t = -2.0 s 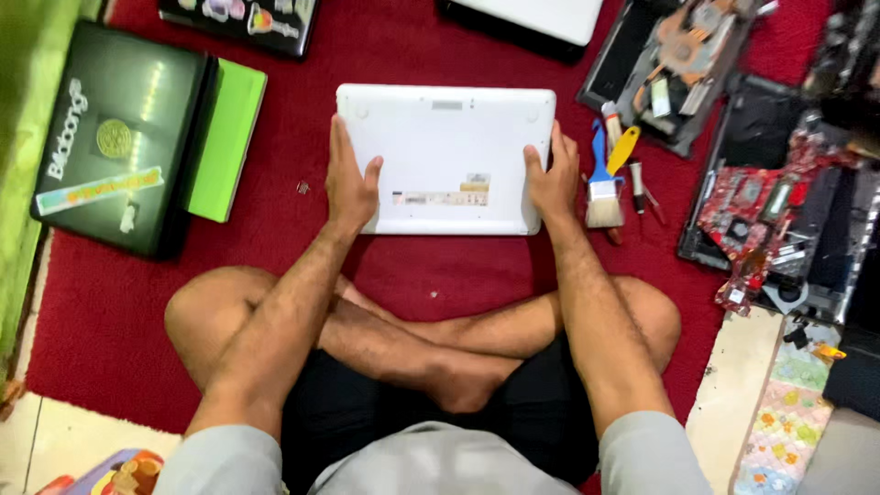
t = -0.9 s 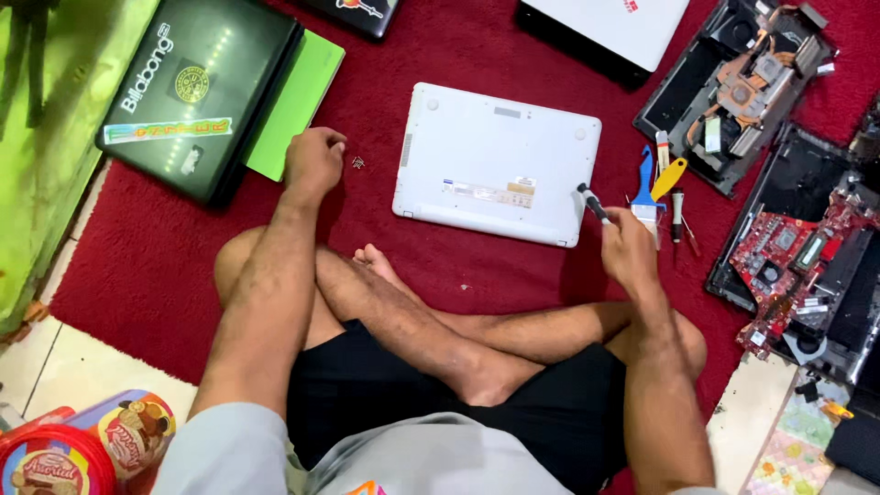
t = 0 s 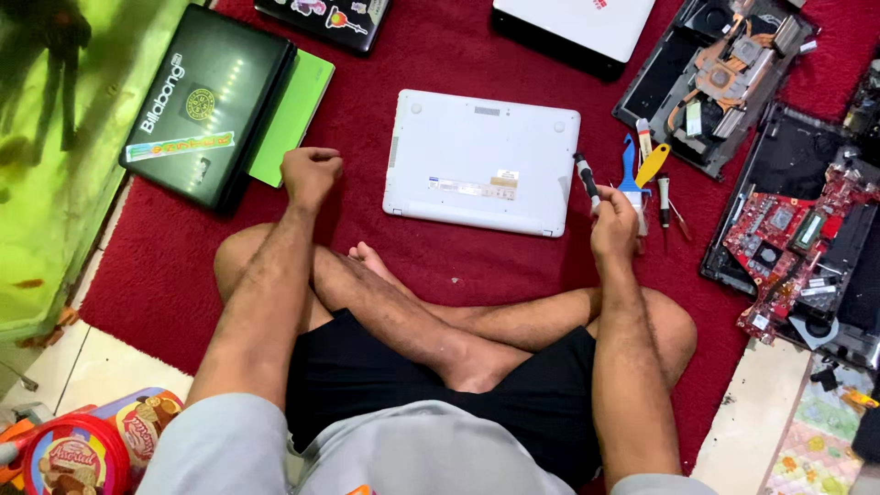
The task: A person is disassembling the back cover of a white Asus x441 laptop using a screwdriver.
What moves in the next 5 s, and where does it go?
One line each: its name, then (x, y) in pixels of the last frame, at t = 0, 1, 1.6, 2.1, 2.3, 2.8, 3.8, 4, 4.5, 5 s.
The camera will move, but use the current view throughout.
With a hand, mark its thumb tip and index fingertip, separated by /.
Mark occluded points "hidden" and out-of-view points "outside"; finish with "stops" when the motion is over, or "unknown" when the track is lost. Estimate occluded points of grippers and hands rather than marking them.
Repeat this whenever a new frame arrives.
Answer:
black and silver precision screwdriver: (590, 186) (584, 178) (579, 178) (576, 177) (581, 180) (578, 176) (576, 176) (575, 175) (572, 175) (563, 194)
left hand: (338, 165)/(339, 155) (394, 140)/(393, 130) (337, 173)/(333, 173) (414, 167)/(413, 164) (455, 177)/(462, 174) (473, 172)/(472, 171) (470, 170)/(467, 161) (452, 154)/(456, 153) (468, 179)/(466, 180) (481, 208)/(484, 218)
right hand: (598, 206)/(590, 189) (593, 200)/(585, 182) (586, 201)/(579, 184) (582, 198)/(575, 183) (585, 201)/(579, 185) (584, 198)/(576, 183) (584, 195)/(576, 181) (584, 194)/(575, 180) (579, 188)/(573, 180) (561, 193)/(585, 170)

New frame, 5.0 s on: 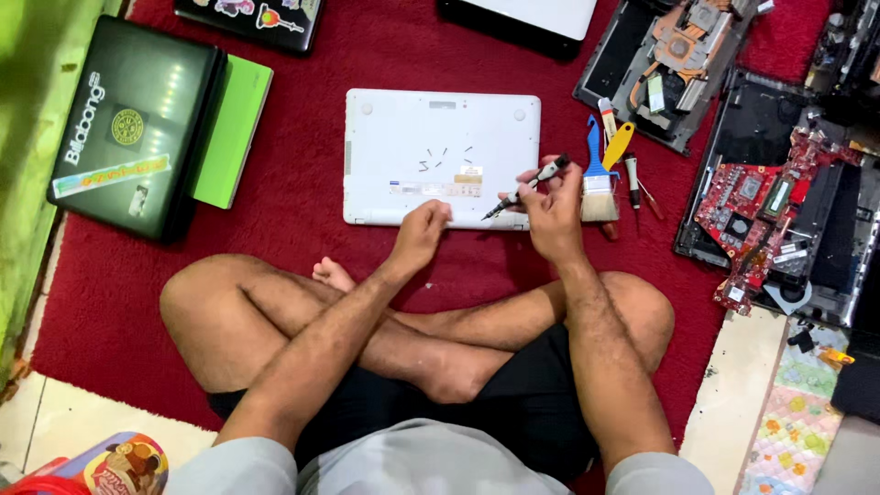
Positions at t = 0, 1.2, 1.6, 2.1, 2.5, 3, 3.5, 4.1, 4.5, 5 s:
black and silver precision screwdriver: (528, 187) (498, 201) (490, 200) (482, 208) (473, 209) (479, 206) stops
left hand: (446, 207)/(450, 218) (467, 218)/(473, 216) (462, 214)/(475, 210) (462, 217)/(477, 214) (452, 198)/(458, 191) (417, 165)/(422, 159) (443, 150)/(442, 158) (444, 142)/(443, 140) (363, 135)/(372, 145) (385, 193)/(390, 199)
right hand: (525, 186)/(548, 159) (495, 204)/(503, 189) (490, 203)/(496, 193) (477, 209)/(482, 208) (471, 198)/(479, 201) (490, 207)/(461, 177) (481, 202)/(482, 189) (487, 207)/(482, 188) (488, 206)/(469, 174) (487, 202)/(488, 196)

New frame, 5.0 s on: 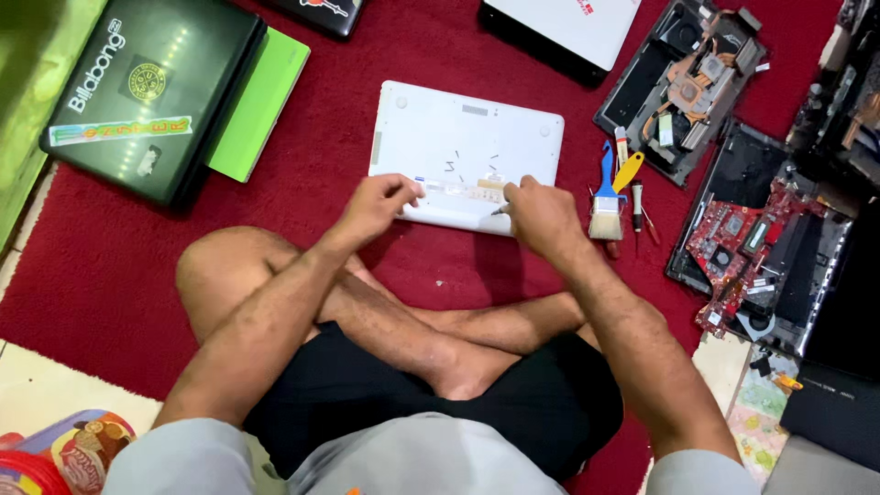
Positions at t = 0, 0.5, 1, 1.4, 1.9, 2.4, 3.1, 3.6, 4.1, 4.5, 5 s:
black and silver precision screwdriver: (505, 209) (482, 200) (482, 193) (466, 196) (443, 199) (431, 204) stops
left hand: (419, 187)/(421, 194) (437, 198)/(437, 195) (433, 192)/(434, 189) (434, 203)/(433, 200) (421, 208)/(429, 208) stops
right hand: (512, 209)/(513, 203) (493, 196)/(495, 186) (492, 191)/(495, 186) (472, 196)/(470, 186) (444, 197)/(449, 196) (434, 202)/(433, 197) (450, 209)/(414, 174) (434, 193)/(440, 199) (433, 201)/(432, 194) (442, 203)/(440, 195) (448, 204)/(447, 198)

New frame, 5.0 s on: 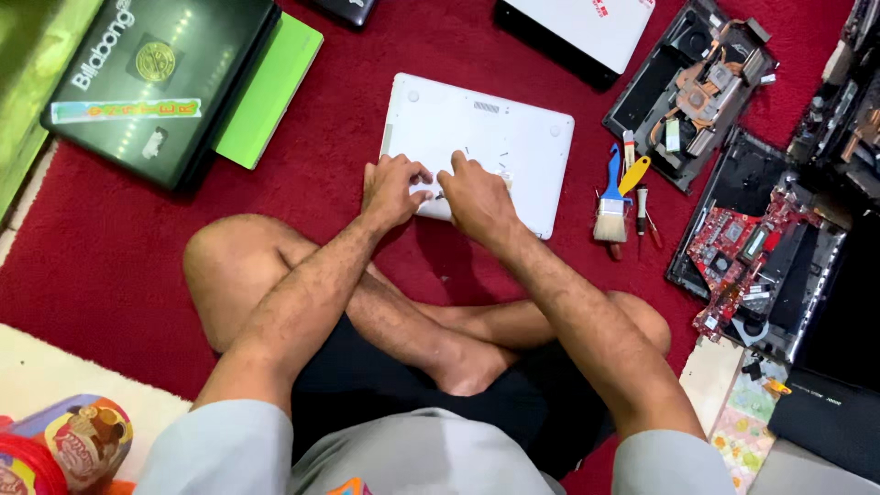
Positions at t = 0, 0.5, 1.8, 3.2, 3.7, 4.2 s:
black and silver precision screwdriver: (441, 195) (439, 196) (534, 176) (594, 246) (616, 254) (585, 234)
left hand: (429, 196)/(428, 184) (428, 194)/(428, 183) (426, 189)/(430, 179) (522, 221)/(518, 240) (551, 238)/(549, 234) (542, 240)/(547, 234)
right hand: (454, 195)/(453, 189) (451, 193)/(449, 189) (523, 180)/(525, 176) (605, 220)/(595, 224) (610, 247)/(615, 247) (583, 241)/(588, 229)

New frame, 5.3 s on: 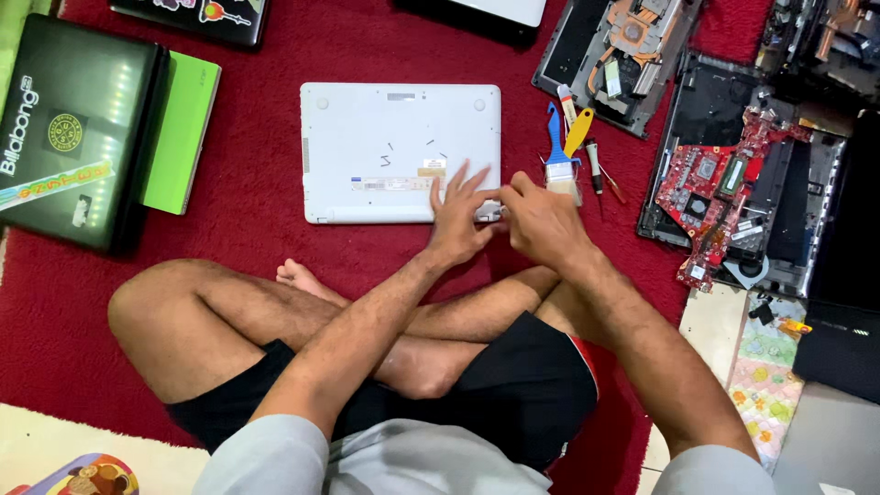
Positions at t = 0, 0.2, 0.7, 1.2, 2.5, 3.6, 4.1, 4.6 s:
black and silver precision screwdriver: (505, 212) (500, 210) (504, 209) (499, 211) (494, 211) (504, 207) (319, 107) (311, 103)
left hand: (500, 230)/(504, 195) (504, 210)/(501, 206) (430, 169)/(431, 157) (388, 171)/(384, 171) (311, 134)/(312, 131) (294, 124)/(300, 120) stops
right hand: (508, 210)/(509, 208) (501, 211)/(494, 189) (511, 207)/(510, 192) (501, 204)/(506, 203) (498, 209)/(495, 189) (510, 208)/(510, 206) (331, 104)/(323, 97) (320, 98)/(313, 90)

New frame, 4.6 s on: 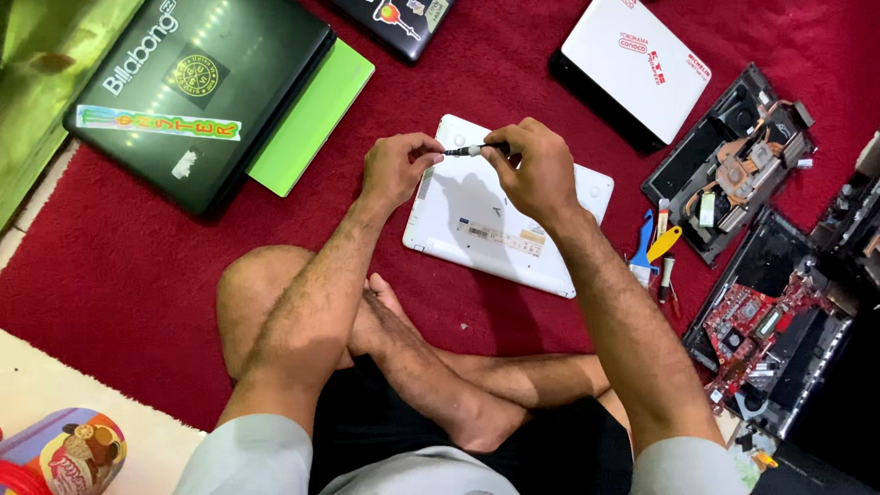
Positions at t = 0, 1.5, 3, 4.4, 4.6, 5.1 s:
black and silver precision screwdriver: (478, 150) hidden hidden hidden hidden (481, 118)
left hand: (440, 157)/(441, 149) (453, 151)/(444, 138) (494, 197)/(483, 214) (418, 98)/(422, 91) (424, 106)/(427, 99) (449, 126)/(449, 119)
right hand: (490, 149)/(487, 140) (455, 151)/(448, 132) (450, 147)/(438, 123) (450, 154)/(439, 146) (450, 144)/(446, 142) (494, 121)/(493, 112)

